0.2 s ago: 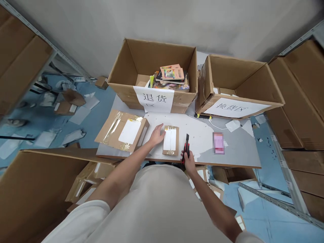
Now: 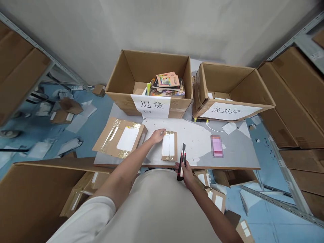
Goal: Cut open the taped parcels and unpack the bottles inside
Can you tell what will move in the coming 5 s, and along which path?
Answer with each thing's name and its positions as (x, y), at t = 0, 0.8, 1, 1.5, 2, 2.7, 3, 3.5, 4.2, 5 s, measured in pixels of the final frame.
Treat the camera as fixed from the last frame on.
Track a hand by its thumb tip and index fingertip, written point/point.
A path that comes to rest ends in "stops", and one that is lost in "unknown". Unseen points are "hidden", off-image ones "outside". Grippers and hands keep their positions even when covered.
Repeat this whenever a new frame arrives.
red and black utility knife: (185, 153) (187, 150) (187, 146) (186, 144) (185, 142) (170, 143) (176, 142) (166, 142) (191, 148) (165, 140)
left hand: (164, 133)/(166, 130) (157, 152)/(156, 146) (156, 146)/(156, 146) (155, 155)/(155, 149) (160, 148)/(158, 144) (160, 149)/(164, 148) stops

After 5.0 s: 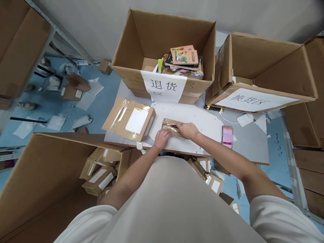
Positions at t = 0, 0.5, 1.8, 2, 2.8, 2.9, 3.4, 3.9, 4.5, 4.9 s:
red and black utility knife: (175, 126) (180, 128) (206, 139) (200, 143) (198, 144) (198, 144) (199, 148) (199, 141) (204, 144) (190, 130)
left hand: (168, 135)/(173, 134) (168, 135)/(173, 134) (175, 136)/(174, 127) (176, 138)/(177, 120) (176, 137)/(176, 120) (176, 137)/(176, 120) (176, 137)/(177, 121) (176, 137)/(177, 121) (178, 134)/(172, 118) (174, 141)/(170, 133)
right hand: (180, 129)/(179, 127) (187, 131)/(185, 129) (207, 144)/(207, 146) (199, 144)/(198, 146) (199, 149)/(199, 152) (199, 150)/(199, 153) (201, 152)/(200, 156) (200, 147)/(201, 149) (202, 146)/(199, 147) (190, 130)/(185, 131)

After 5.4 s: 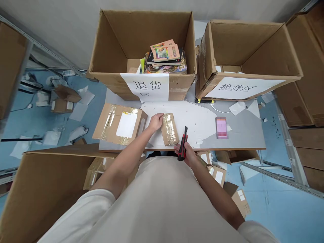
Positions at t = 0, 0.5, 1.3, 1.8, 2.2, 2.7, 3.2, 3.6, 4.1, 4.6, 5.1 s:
red and black utility knife: (183, 144) (191, 124) (185, 129) (183, 130) (194, 136) (191, 127) (186, 131) stops
left hand: (162, 117)/(164, 113) (160, 134)/(155, 127) (172, 136)/(168, 121) (172, 135)/(168, 121) (172, 136)/(168, 120) (164, 139)/(170, 133) (163, 138)/(169, 133) (162, 139)/(169, 133) (162, 138)/(166, 131) (158, 138)/(162, 123) (162, 134)/(163, 134)
right hand: (186, 140)/(182, 143) (193, 125)/(190, 126) (192, 142)/(189, 128) (192, 147)/(189, 133) (196, 146)/(200, 135) (191, 134)/(195, 127) (170, 128)/(165, 120) (167, 126)/(164, 122) (174, 120)/(173, 117) (173, 139)/(170, 136) (178, 135)/(174, 136)

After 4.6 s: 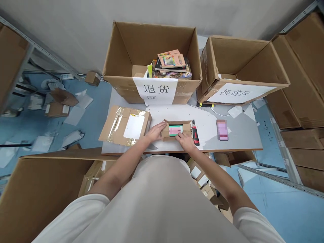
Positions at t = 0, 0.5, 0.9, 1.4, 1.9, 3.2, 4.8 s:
left hand: (164, 140)/(167, 125) (169, 136)/(169, 136) (174, 139)/(170, 134) (169, 144)/(164, 124) (168, 144)/(163, 123) (166, 145)/(164, 123) (160, 127)/(159, 129)
right hand: (179, 141)/(175, 138) (183, 137)/(179, 137) (185, 135)/(185, 134) (184, 137)/(181, 136) (191, 137)/(188, 135) (168, 138)/(163, 130) (184, 133)/(175, 125)

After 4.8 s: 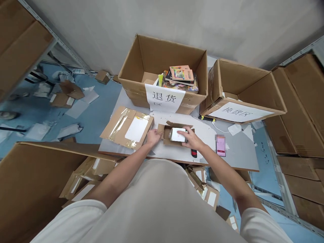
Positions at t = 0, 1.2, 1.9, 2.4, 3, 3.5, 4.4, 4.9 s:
small taped cardboard parcel: (173, 134) (175, 116) stops
green and white product box: (178, 135) (177, 142) (173, 142) (174, 140) (175, 143) (173, 142) (173, 144) (176, 149)
cream-white bottle: hidden hidden hidden hidden (174, 140) (173, 140) (186, 127) (187, 128)
left hand: (162, 133)/(160, 135) (176, 149)/(173, 136) (173, 150)/(173, 137) (169, 151)/(176, 136) (173, 156)/(171, 143) (175, 150)/(172, 139) (178, 150)/(169, 127) (173, 145)/(181, 140)
right hand: (184, 142)/(177, 133) (175, 149)/(180, 139) (172, 147)/(175, 139) (179, 150)/(174, 150) (178, 143)/(178, 143) (172, 145)/(176, 138) (204, 116)/(206, 109) (206, 110)/(202, 106)

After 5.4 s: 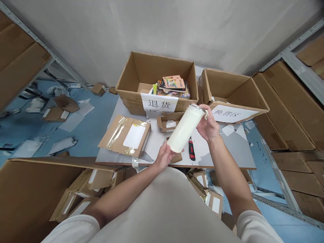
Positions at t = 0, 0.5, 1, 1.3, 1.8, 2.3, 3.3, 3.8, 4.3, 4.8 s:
green and white product box: (174, 155) (174, 155) (174, 155) (174, 155) (174, 155) (173, 148) (173, 148) (174, 148) (174, 146) (172, 145)
cream-white bottle: (186, 128) (189, 124) (195, 123) (199, 123) (200, 123) (188, 131) (172, 145) (173, 144) hidden hidden
left hand: (169, 145)/(177, 140) (186, 146)/(174, 134) (187, 141)/(182, 133) (187, 141)/(187, 136) (181, 138)/(186, 133) (175, 148)/(170, 133) (172, 156)/(169, 139) (173, 163)/(169, 141) (170, 151)/(171, 143) (172, 153)/(168, 138)
right hand: (206, 115)/(197, 107) (200, 111)/(199, 103) (205, 106)/(202, 103) (218, 105)/(205, 102) (214, 111)/(206, 101) (199, 131)/(204, 122) (170, 150)/(171, 141) (179, 145)/(179, 141) (177, 156)/(174, 145) (174, 142)/(170, 137)

